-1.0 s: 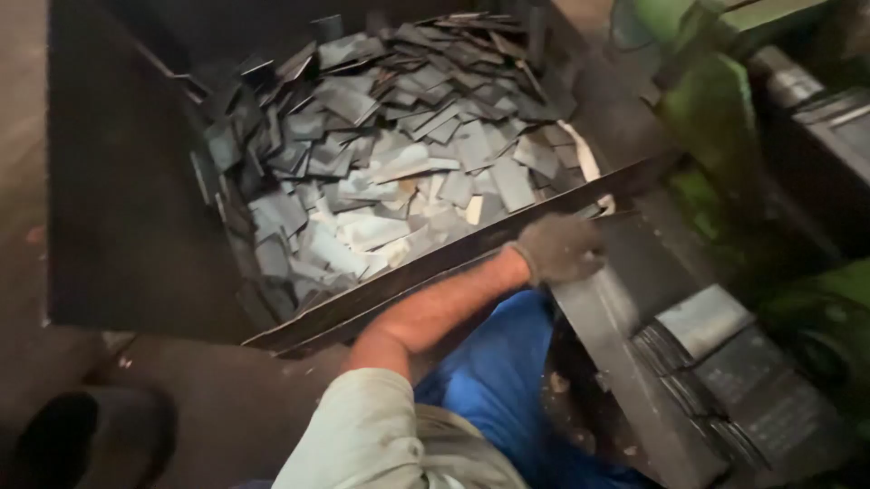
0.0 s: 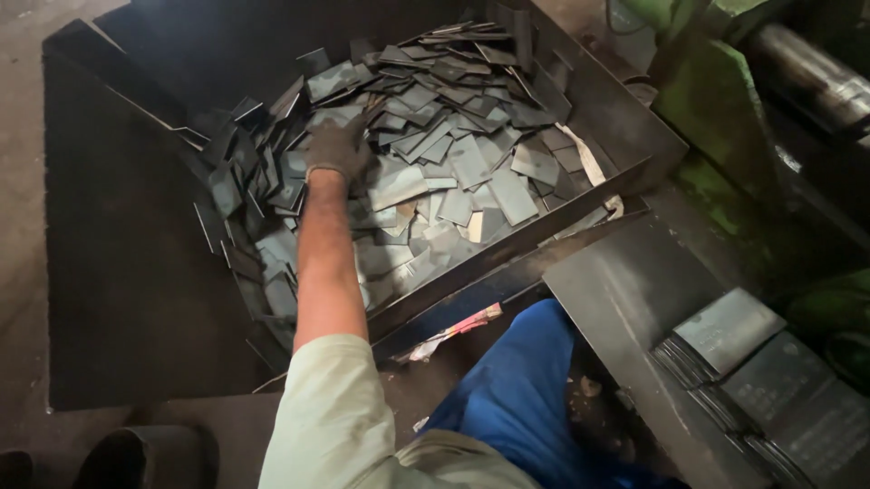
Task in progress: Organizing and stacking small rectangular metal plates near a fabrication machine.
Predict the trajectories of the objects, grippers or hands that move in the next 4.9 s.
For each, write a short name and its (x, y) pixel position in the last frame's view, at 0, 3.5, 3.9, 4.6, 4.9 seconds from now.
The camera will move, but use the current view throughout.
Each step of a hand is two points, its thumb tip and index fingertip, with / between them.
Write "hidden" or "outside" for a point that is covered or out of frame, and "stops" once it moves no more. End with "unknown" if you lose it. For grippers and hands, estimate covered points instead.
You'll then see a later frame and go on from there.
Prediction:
bunch of flat metal blanks: hidden (455, 227) (476, 221) (459, 194) (478, 188)
left hand: (364, 144)/(361, 113) (452, 251)/(441, 234) (463, 235)/(462, 217) (468, 208)/(470, 193) (483, 205)/(490, 185)

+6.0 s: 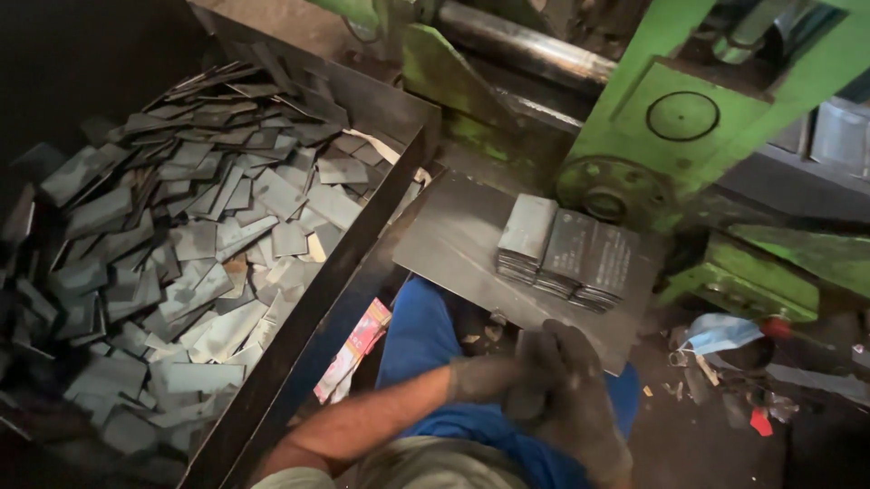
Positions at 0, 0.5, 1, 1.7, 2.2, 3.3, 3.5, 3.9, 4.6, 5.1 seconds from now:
bunch of flat metal blanks: (530, 380) (454, 236) (483, 249) (483, 247) (477, 248) stops
stamped rectangular metal plate: outside outside outside outside (636, 266) (625, 259) stops
stamped rectangular metal plate: (840, 134) (840, 134) (840, 134) (840, 134) (840, 134) (853, 141) (828, 171) (752, 263) (580, 259) (575, 253)
left hand: (542, 372)/(554, 379) (465, 244)/(453, 214) (487, 261)/(484, 224) (481, 262)/(481, 224) (483, 264)/(477, 226) stops
right hand: (510, 403)/(541, 332) (588, 358)/(591, 333) outside outside (644, 287)/(658, 268) (817, 152)/outside (860, 154)/outside (789, 295)/(801, 265) (580, 273)/(594, 261) (556, 305)/(576, 210)

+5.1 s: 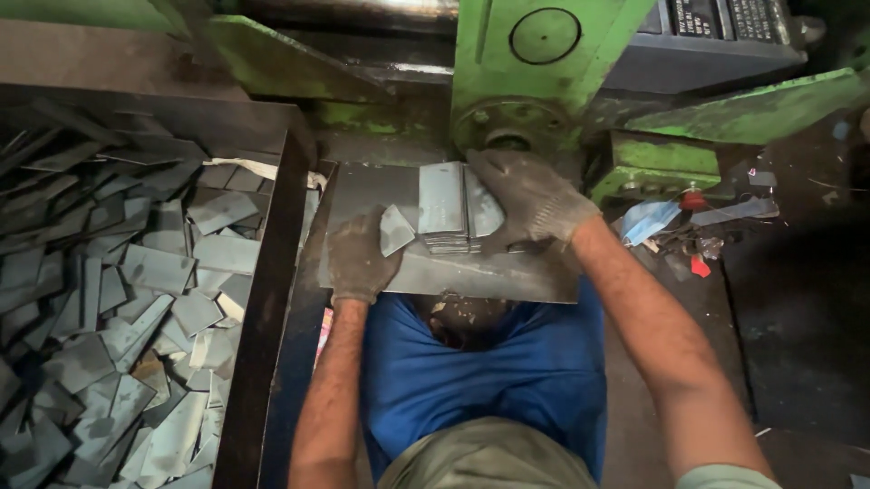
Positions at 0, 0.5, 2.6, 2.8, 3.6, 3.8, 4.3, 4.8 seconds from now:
bunch of flat metal blanks: (394, 231) (383, 230) (405, 217) (384, 219) (393, 202) (392, 200) (390, 202) (378, 207)
stamped rectangular metal plate: (485, 204) (502, 198) stops
left hand: (402, 243)/(382, 208) (399, 242)/(377, 208) (429, 238)/(429, 201) (405, 228)/(401, 197) (410, 222)/(409, 186) (408, 222)/(409, 184) (408, 222)/(407, 184) (396, 228)/(389, 198)
right hand: (489, 257)/(471, 155) (566, 177)/(572, 133) unknown

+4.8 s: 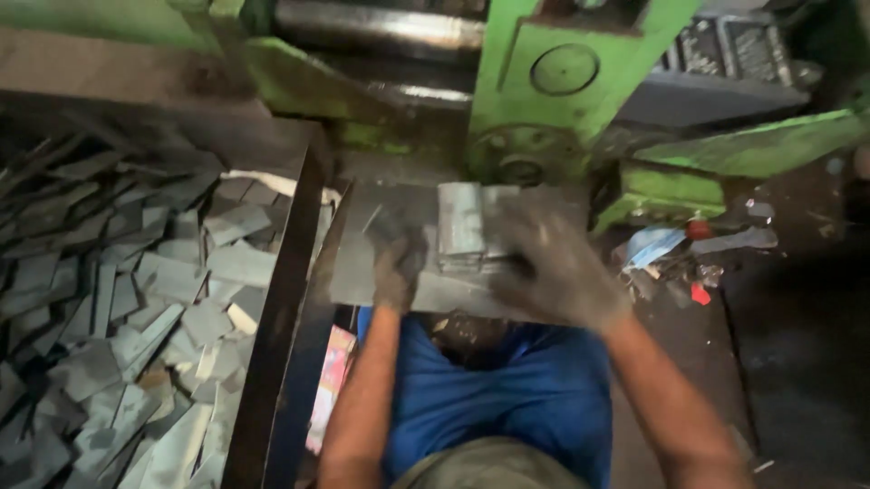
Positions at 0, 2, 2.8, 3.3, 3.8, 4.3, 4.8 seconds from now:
bunch of flat metal blanks: (385, 225) (840, 4) hidden hidden hidden hidden hidden
right hand: (497, 283)/(489, 234) (788, 72)/outside unknown

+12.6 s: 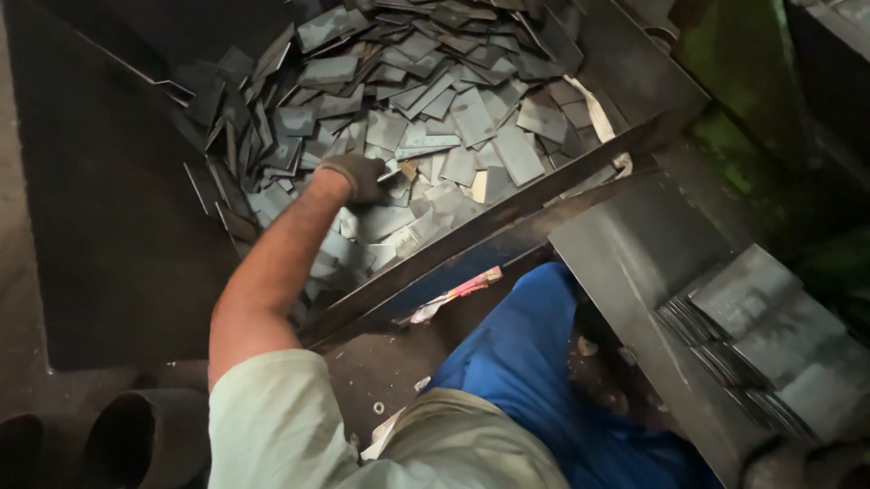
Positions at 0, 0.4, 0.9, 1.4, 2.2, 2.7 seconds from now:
bunch of flat metal blanks: (387, 174) (449, 101) (752, 362) (701, 457) (695, 477) outside
left hand: (387, 202)/(379, 181) (462, 132)/(464, 92) (698, 254)/(811, 329) (699, 427)/(748, 422) (667, 456)/(691, 442) outside
right hand: (693, 451)/(721, 442) (785, 448)/(831, 451) outside outside/(792, 419) (660, 483)/(715, 450) outside

